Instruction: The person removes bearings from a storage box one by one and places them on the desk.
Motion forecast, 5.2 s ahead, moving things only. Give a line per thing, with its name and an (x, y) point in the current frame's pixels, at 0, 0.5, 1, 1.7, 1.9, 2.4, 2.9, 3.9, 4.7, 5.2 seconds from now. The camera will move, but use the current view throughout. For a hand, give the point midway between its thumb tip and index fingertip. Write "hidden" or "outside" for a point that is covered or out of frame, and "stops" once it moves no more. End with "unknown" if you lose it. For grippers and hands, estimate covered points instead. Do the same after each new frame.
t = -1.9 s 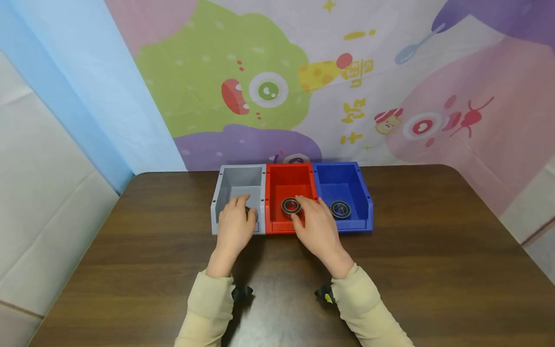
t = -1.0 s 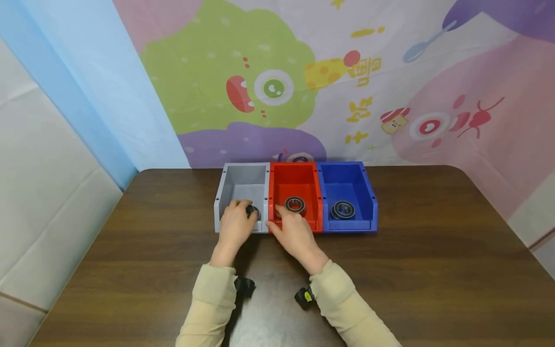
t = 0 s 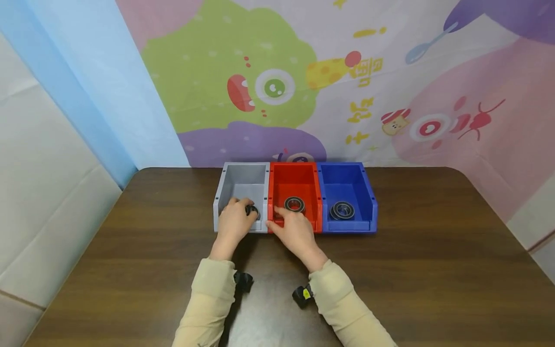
black and silver ball bearing: (249, 209) (245, 208) (243, 205) (244, 202) (246, 203) (244, 210) (238, 217) (225, 237) (223, 249) (223, 251)
left hand: (253, 205) (248, 197) (249, 198) (249, 197) (250, 199) (251, 204) (244, 212) (232, 233) (228, 244) (227, 249)

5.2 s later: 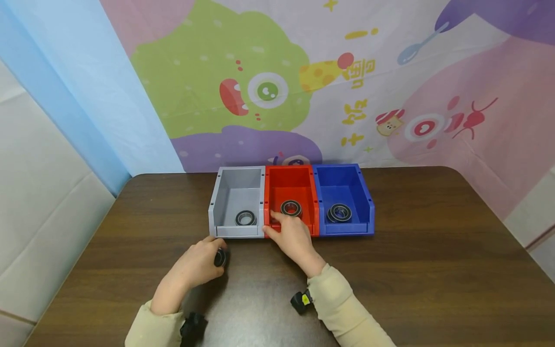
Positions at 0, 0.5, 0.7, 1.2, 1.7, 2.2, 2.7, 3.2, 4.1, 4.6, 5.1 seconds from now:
left hand: (223, 255) (223, 257) (222, 257) (222, 257) (222, 257) (223, 257) (222, 258) (222, 254) (240, 215) (249, 208) (254, 208)

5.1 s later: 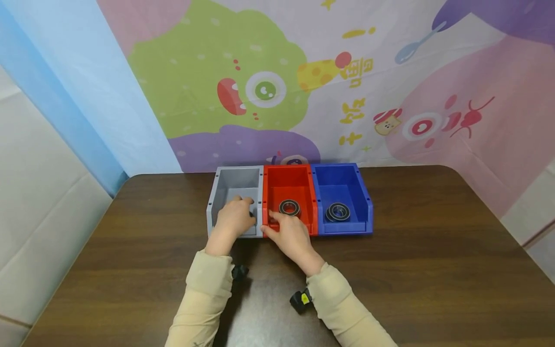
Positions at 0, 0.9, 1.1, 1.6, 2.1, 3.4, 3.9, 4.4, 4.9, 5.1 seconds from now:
black and silver ball bearing: (248, 214) (252, 211) (253, 211) (252, 210) (251, 210) (243, 211) (240, 206) (241, 207) (238, 218) (239, 221)
left hand: (252, 208) (253, 211) (253, 213) (252, 214) (251, 212) (249, 209) (246, 201) (246, 203) (245, 214) (244, 217)

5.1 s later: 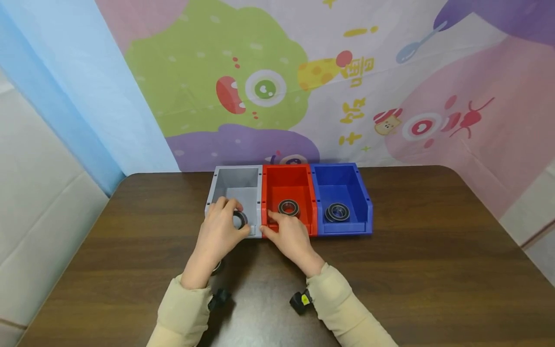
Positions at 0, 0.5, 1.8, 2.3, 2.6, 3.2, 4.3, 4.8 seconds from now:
black and silver ball bearing: (238, 221) (237, 229) (240, 242) (240, 245) (241, 248) (243, 252) (246, 260) (247, 261)
left hand: (243, 217) (243, 227) (243, 241) (242, 245) (243, 248) (246, 252) (246, 260) (245, 262)

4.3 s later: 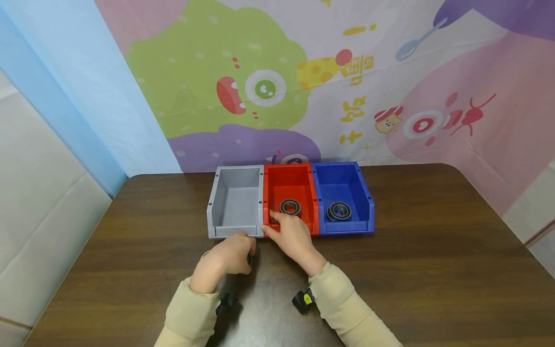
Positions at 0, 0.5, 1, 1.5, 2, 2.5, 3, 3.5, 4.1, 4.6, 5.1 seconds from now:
left hand: (248, 259) (247, 261) (247, 261) (248, 261) (251, 234) (258, 225) stops
right hand: (264, 217) (263, 217) (263, 217) (264, 217) (263, 217) (264, 217) (264, 216) (266, 214) (272, 207) (276, 205) (280, 204)

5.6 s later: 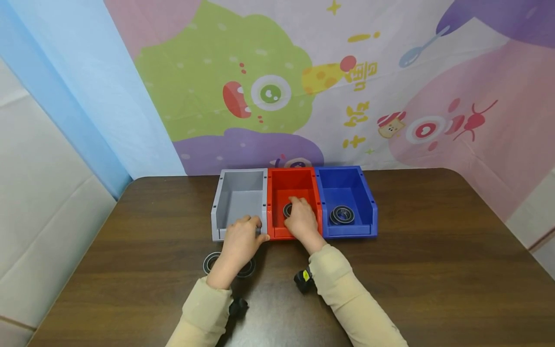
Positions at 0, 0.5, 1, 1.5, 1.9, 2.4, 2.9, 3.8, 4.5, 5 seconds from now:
black and silver ball bearing: (291, 210) (292, 210) (292, 210) (293, 209) (293, 206) (292, 206) (290, 209) (288, 221) (284, 235) (280, 250)
right hand: (285, 207) (286, 207) (286, 208) (286, 205) (284, 203) (282, 202) (279, 203) (275, 219) (271, 234) (268, 248)

